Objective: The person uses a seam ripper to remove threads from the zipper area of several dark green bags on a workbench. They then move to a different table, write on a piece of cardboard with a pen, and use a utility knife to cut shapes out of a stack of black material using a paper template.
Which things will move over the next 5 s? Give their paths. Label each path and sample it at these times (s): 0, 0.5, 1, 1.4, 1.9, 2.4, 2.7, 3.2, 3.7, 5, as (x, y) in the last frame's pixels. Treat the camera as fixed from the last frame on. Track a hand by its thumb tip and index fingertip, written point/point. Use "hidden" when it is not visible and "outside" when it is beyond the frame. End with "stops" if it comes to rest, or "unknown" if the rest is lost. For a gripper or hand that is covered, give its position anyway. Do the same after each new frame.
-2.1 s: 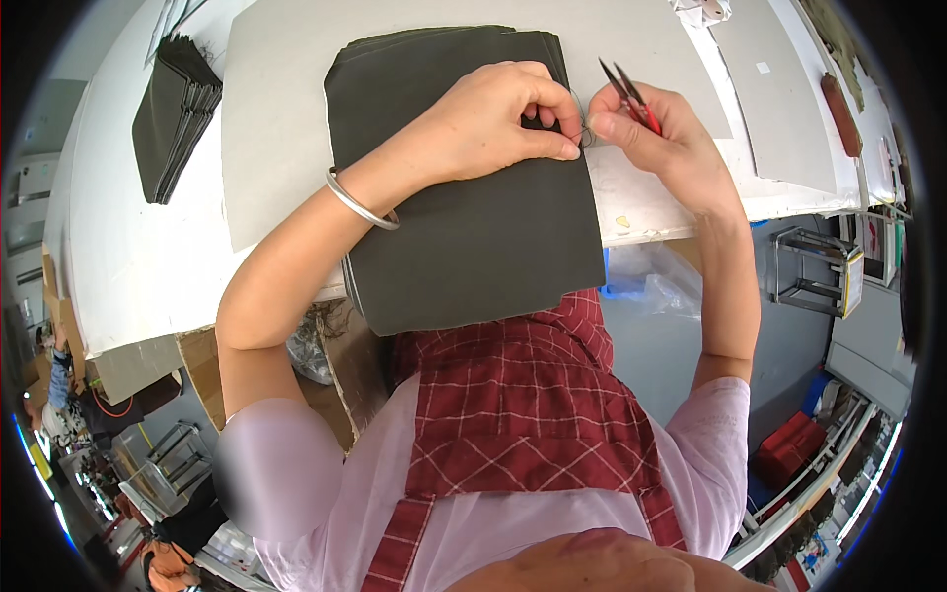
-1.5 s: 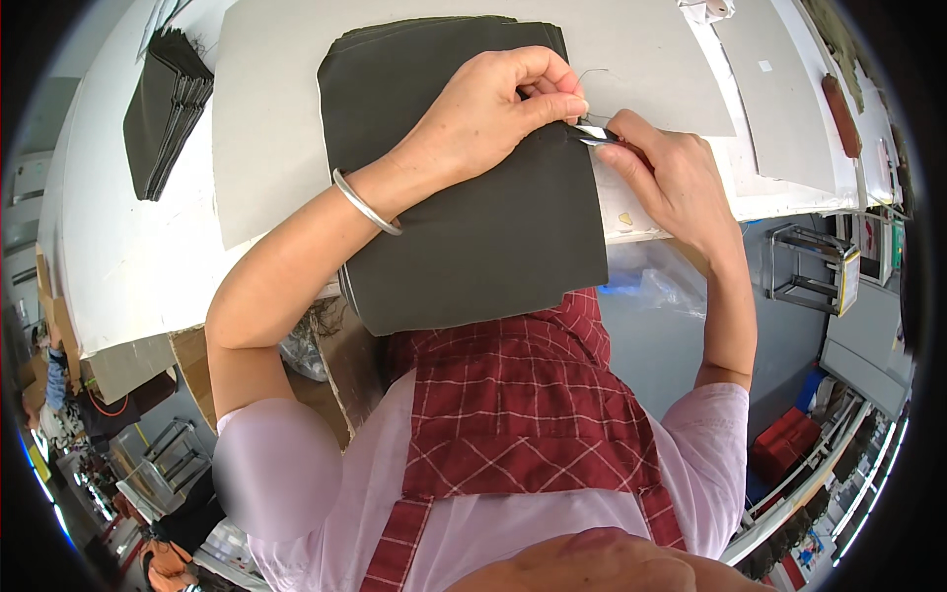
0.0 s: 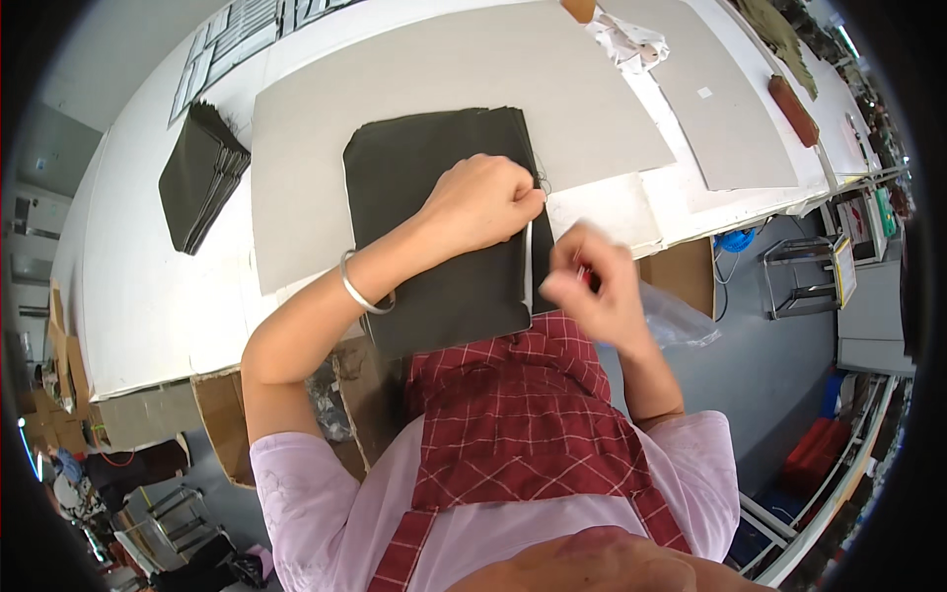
red-handled thread snips: (583, 275) (586, 186) (708, 176) (468, 302) (456, 314) (427, 307) (424, 310) (422, 313) (421, 316) (432, 308)
dark green panel with white lining: (441, 237) (422, 214) (450, 229) (457, 229) (452, 226) (452, 228) (458, 227) (451, 230) stops
left hand: (541, 194)/(503, 214) (448, 116)/(464, 119) (365, 244)/(357, 262) (402, 235)/(399, 221) (374, 200)/(380, 194) (372, 241)/(367, 232) (347, 241)/(344, 234) (369, 238)/(369, 230) (370, 237)/(366, 231) (363, 252)/(354, 230)
right hand: (535, 271)/(550, 255) (537, 204)/(578, 205) (657, 165)/(679, 189) (470, 293)/(476, 282) (453, 296)/(470, 290) (447, 304)/(447, 288) (444, 305)/(446, 291) (442, 305)/(446, 292) (441, 304)/(447, 292) (435, 298)/(441, 287)

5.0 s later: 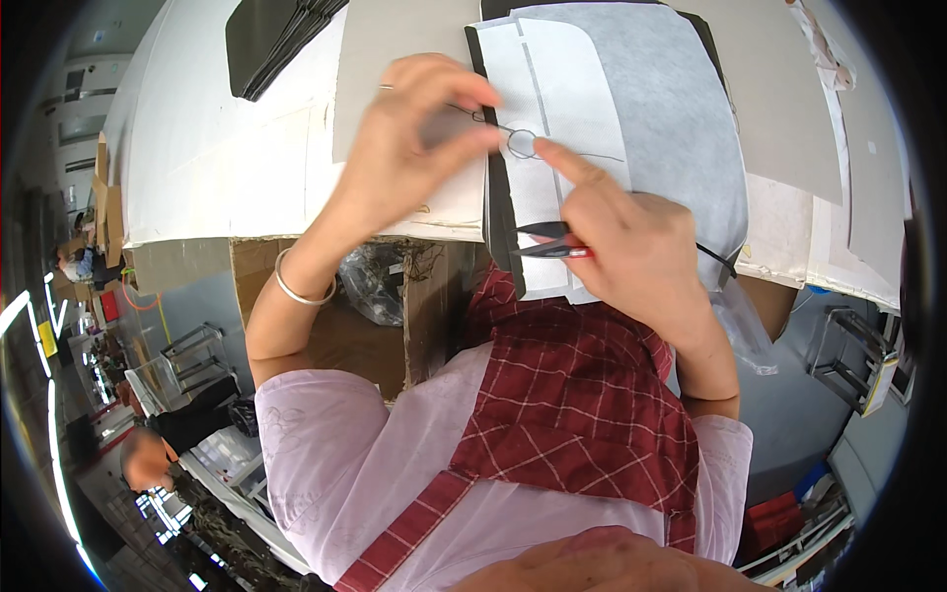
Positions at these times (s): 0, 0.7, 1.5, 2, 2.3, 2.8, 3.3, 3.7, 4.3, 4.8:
red-handled thread snips: (559, 241) (678, 188) (567, 83) (572, 78) (573, 75) (753, 154) (785, 184) (630, 29) (645, 127) (649, 98)
dark green panel with white lining: (610, 152) (606, 150) (607, 143) (607, 143) (607, 143) (618, 138) (597, 107) outside outside outside
left hand: (490, 140)/(486, 109) (486, 136)/(482, 113) (496, 107)/(495, 95) (500, 102)/(493, 91) (478, 126)/(473, 113) (453, 75)/(430, 106) (487, 5)/(462, 25) outside outside outside
right hand: (564, 228)/(581, 222) (612, 187)/(609, 166) (542, 101)/(595, 91) (550, 103)/(596, 89) (545, 97)/(590, 87) (708, 162)/(760, 167) (738, 165)/(779, 182) (593, 40)/(629, 28) (625, 141)/(657, 117) (633, 113)/(663, 92)

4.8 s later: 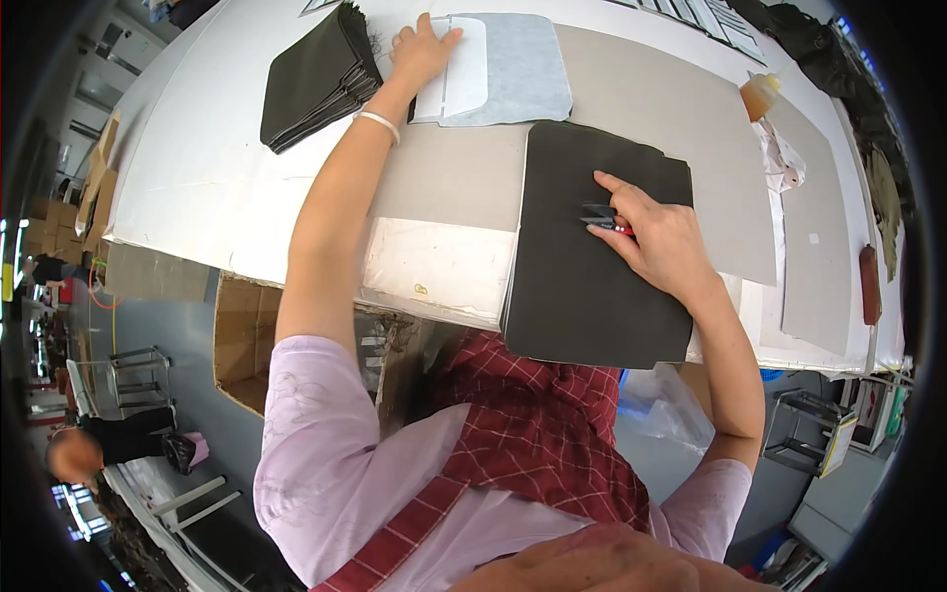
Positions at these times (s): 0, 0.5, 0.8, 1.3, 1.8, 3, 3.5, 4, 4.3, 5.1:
red-handled thread snips: (613, 221) (604, 246) (604, 245) (604, 245) (713, 245) (733, 291) (697, 279) (696, 271) (691, 270) (660, 376)
dark green panel with white lining: (598, 246) (598, 246) (598, 246) (598, 246) (598, 246) (598, 246) (593, 273) (594, 272) (594, 272) (601, 264)
left hand: (460, 33)/(428, 17) (467, 112)/(478, 78) (465, 114)/(471, 79) (456, 113)/(460, 78) (428, 100)/(402, 57) (684, 249)/(677, 241) (687, 245)/(675, 246) (691, 243)/(679, 248) (693, 242)/(680, 249) (393, 295)/(381, 307)
right hand: (598, 232)/(624, 216) (591, 256)/(623, 239) (592, 255)/(622, 237) (592, 254)/(611, 222) (704, 239)/(721, 214) (719, 288)/(722, 290) (694, 284)/(702, 291) (693, 277)/(702, 284) (689, 274)/(700, 285) (656, 347)/(682, 336)

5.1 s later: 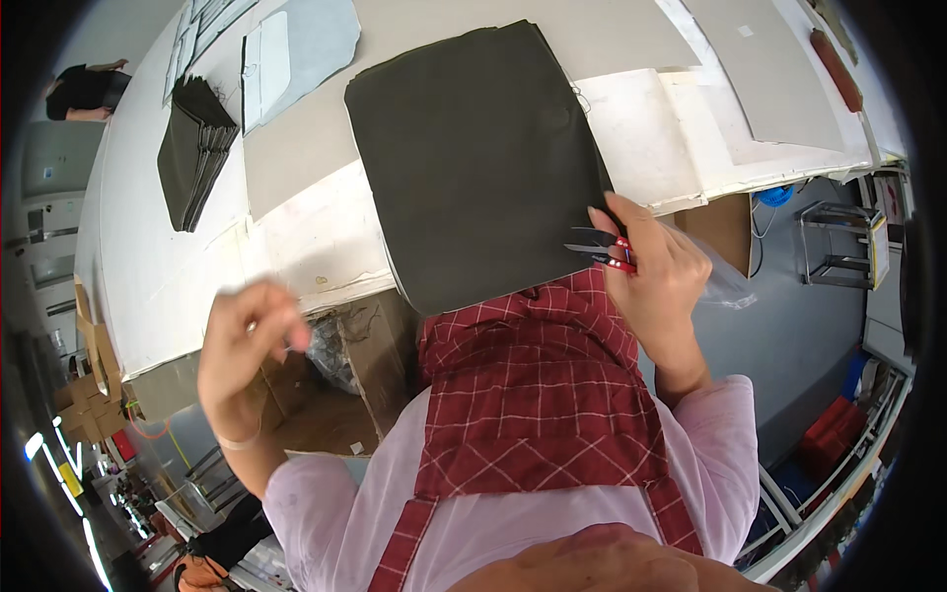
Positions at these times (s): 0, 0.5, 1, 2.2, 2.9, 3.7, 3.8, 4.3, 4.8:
red-handled thread snips: (611, 252) (648, 236) (621, 183) (648, 156) (461, 291) (443, 286) stops
dark green panel with white lining: (473, 166) (449, 188) (459, 184) (435, 166) (451, 203) (451, 196) stops
left hand: (296, 305)/(296, 319) (564, 129)/(509, 164) (397, 36)/(411, 59) (290, 119)/(319, 141) (366, 195)/(364, 191) (357, 219)/(354, 214) (343, 214)/(340, 206) (363, 207)/(358, 201) (363, 207)/(356, 202)
right hand: (591, 220)/(613, 194) (573, 217)/(605, 214) (576, 174)/(613, 185) (602, 144)/(636, 170) (464, 271)/(431, 250) (452, 256)/(400, 240) (454, 256)/(402, 239) (463, 259)/(401, 240) (458, 263)/(403, 243)

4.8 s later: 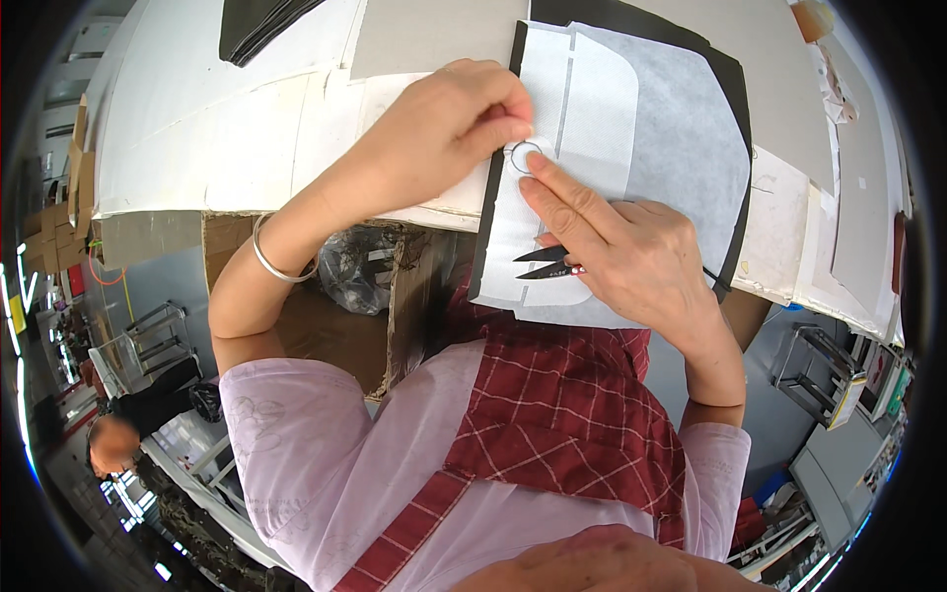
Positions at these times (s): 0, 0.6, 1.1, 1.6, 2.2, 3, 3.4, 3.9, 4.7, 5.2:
red-handled thread snips: (558, 263) (558, 262) (561, 262) (637, 236) (579, 109) (755, 122) (799, 260) (747, 217) outside outside
dark green panel with white lining: (611, 173) (611, 172) (613, 172) (608, 178) (608, 178) (608, 178) (619, 182) (800, 76) outside outside
left hand: (518, 129)/(507, 118) (519, 123)/(510, 117) (487, 156)/(468, 137) (502, 112)/(497, 104) (506, 110)/(500, 105) (330, 282)/(323, 268) (517, 233)/(474, 275) unknown
right hand: (578, 239)/(541, 192) (582, 241)/(541, 192) (583, 240)/(541, 193) (599, 244)/(590, 193) (551, 135)/(606, 120) (714, 142)/(740, 131) (747, 263)/(782, 260) (774, 140)/(696, 104) outside outside

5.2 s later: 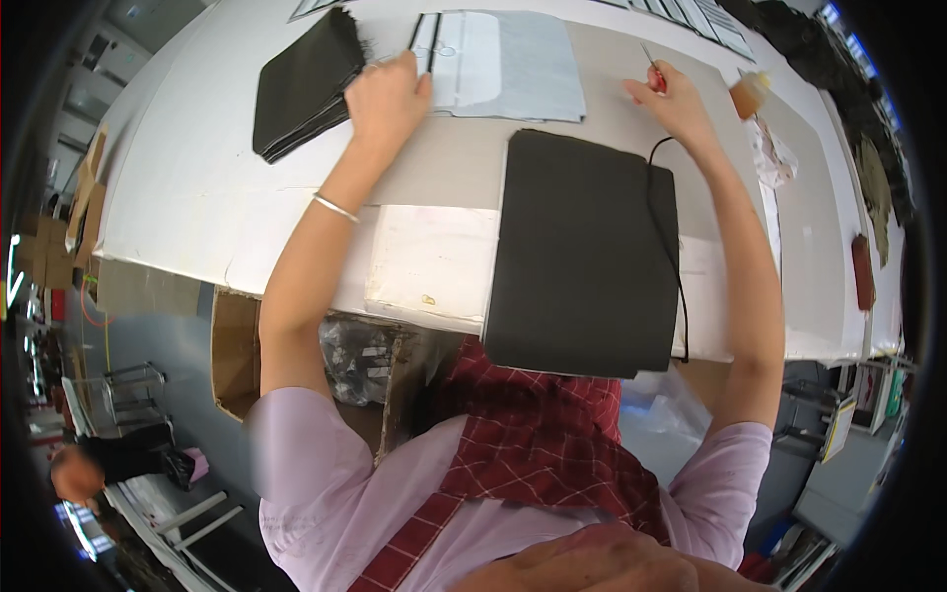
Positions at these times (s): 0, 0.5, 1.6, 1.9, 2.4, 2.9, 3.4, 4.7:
red-handled thread snips: (656, 75) (842, 308) (684, 272) (683, 272) (644, 374) (625, 379) (667, 298) (536, 340)
dark green panel with white lining: (503, 67) (536, 91) stops
dark green panel with white lining: (584, 252) (584, 252) (577, 272) (578, 272) (587, 267) (564, 259) (549, 274) (533, 261)
left hand: (428, 75)/(410, 82) (647, 235)/(645, 227) (668, 241)/(651, 243) (670, 237)/(655, 239) (431, 339)/(413, 341) (666, 289)/(619, 282) (630, 213)/(624, 234) (486, 256)/(482, 248)
right hand: (629, 85)/(659, 93) (827, 291)/(829, 284) (677, 274)/(690, 283) (681, 274)/(690, 279) (614, 369)/(675, 316) (601, 369)/(647, 322) (641, 300)/(659, 305) (540, 322)/(558, 321)

